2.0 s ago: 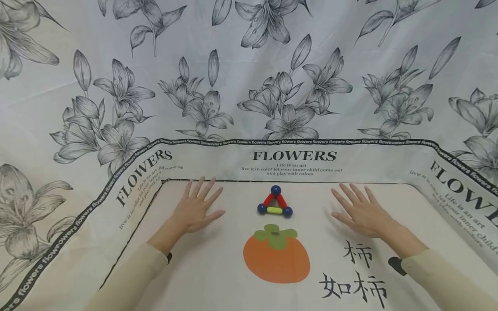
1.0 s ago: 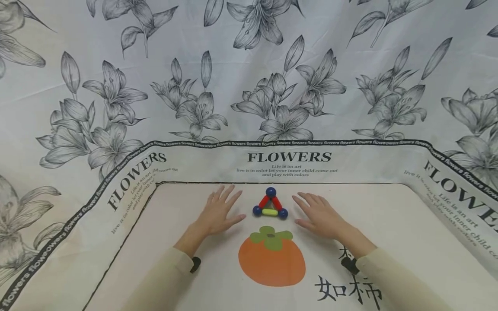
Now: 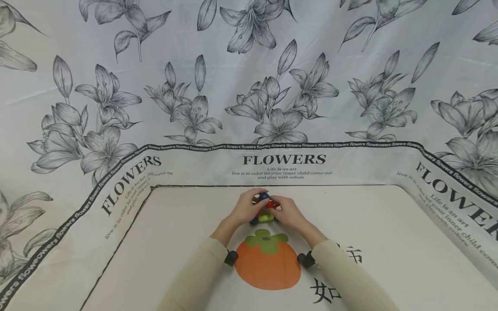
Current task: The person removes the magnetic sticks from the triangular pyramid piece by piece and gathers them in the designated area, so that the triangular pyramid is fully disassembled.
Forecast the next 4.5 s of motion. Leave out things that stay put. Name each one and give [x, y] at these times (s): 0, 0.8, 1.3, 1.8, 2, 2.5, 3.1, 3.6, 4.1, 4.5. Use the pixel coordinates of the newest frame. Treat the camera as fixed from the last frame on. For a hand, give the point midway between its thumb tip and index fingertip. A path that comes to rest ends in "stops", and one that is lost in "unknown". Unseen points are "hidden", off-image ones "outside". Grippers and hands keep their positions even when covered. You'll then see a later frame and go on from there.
dark blue magnetic ball: [265, 197] [259, 197] [244, 199] [237, 212] [237, 215] [235, 221] stops
dark blue magnetic ball: [254, 220] [252, 221] [255, 226] [257, 232] stops
dark blue magnetic ball: hidden [265, 203] [262, 205] [258, 209] stops
red magnetic stick: hidden hidden [254, 202] [248, 212] [248, 213] stops
red magnetic stick: hidden [255, 211] [250, 212] [247, 222] [248, 225] [246, 228] stops
red magnetic stick: [271, 205] [270, 209] [279, 209] [289, 211] [289, 213] [292, 218] [292, 221] stops
light blue magnetic stick: hidden [260, 212] [258, 215] [257, 220] [257, 221] stops
lime green magnetic stick: [265, 218] [265, 221] [267, 223] [270, 226] stops
left hand: [276, 195] [272, 196] [257, 198] [248, 212] [247, 215] [244, 220] stops
right hand: [272, 204] [274, 212] [282, 210] [292, 214] [294, 215] [297, 219] [298, 221] [295, 216] [265, 210] [253, 214]

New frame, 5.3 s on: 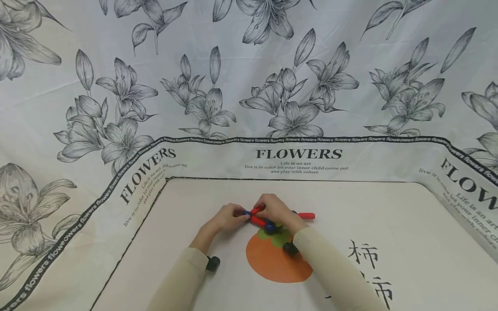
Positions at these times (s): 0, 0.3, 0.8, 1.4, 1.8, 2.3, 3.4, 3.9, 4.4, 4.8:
dark blue magnetic ball: [247, 214] [249, 217] [249, 217] [248, 217] [248, 217] [248, 215] [246, 193] stops
left hand: [257, 216] [257, 218] [257, 217] [257, 217] [257, 217] [255, 215] [255, 193] [254, 193] [254, 200] [264, 211]
right hand: [263, 212] [263, 211] [269, 209] [266, 225] [266, 225] [264, 224] [266, 227] [269, 223] [280, 203] [277, 204]

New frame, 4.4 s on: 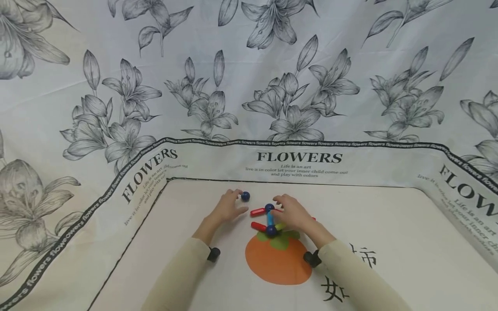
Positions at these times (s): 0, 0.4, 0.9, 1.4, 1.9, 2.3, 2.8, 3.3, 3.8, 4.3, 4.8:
red magnetic stick: [258, 212] [258, 211] [258, 213] [256, 210] [245, 209] [224, 204] stops
left hand: [254, 202] [264, 213] [266, 216] [263, 214] [253, 212] [232, 208] [228, 207] [226, 208] [237, 213] [265, 231] [268, 230]
right hand: [280, 206] [277, 206] [276, 207] [276, 208] [276, 208] [276, 208] [276, 208] [280, 206] [280, 224] [278, 232] [277, 232]

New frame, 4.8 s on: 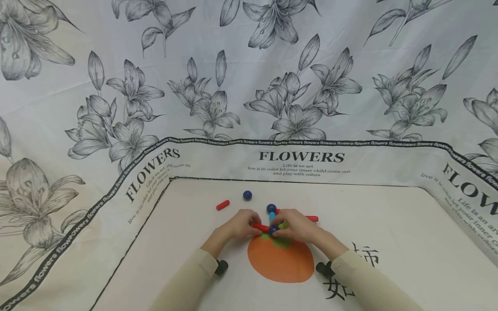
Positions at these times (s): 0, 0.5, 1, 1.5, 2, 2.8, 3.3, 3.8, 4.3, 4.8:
red magnetic stick: [261, 227] [261, 226] [254, 226] [222, 220] [213, 216] stops
left hand: [270, 229] [268, 229] [262, 230] [231, 223] [222, 218] [221, 217] [219, 214] [255, 228] [280, 232] [281, 231]

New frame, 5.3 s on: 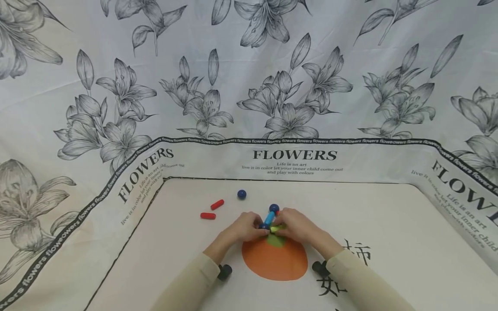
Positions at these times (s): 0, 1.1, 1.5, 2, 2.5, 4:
dark blue magnetic ball: [265, 228] [254, 222] [254, 222] [257, 225] [250, 222] [251, 203]
left hand: [273, 228] [264, 223] [264, 223] [266, 226] [261, 222] [257, 208]
right hand: [282, 230] [273, 217] [269, 217] [269, 218] [271, 218] [281, 207]

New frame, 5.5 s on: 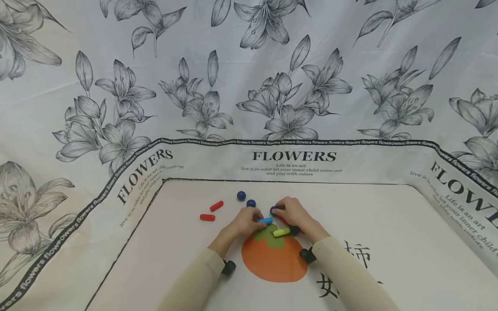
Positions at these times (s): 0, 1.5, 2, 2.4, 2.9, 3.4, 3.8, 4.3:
dark blue magnetic ball: [275, 210] [274, 210] [274, 211] [273, 212] [270, 220] [269, 225] stops
red magnetic stick: hidden hidden [281, 212] [282, 215] [279, 223] stops
light blue magnetic stick: [266, 221] [200, 205] stops
lime green magnetic stick: [281, 232] [281, 232] [281, 232] [282, 233] [287, 238] stops
left hand: [273, 222] [209, 206] [208, 207] [206, 206] [235, 207] [272, 224] [278, 226] [279, 225]
right hand: [281, 209] [281, 210] [285, 212] [286, 216] [284, 222] [284, 226] [287, 229] [287, 229]

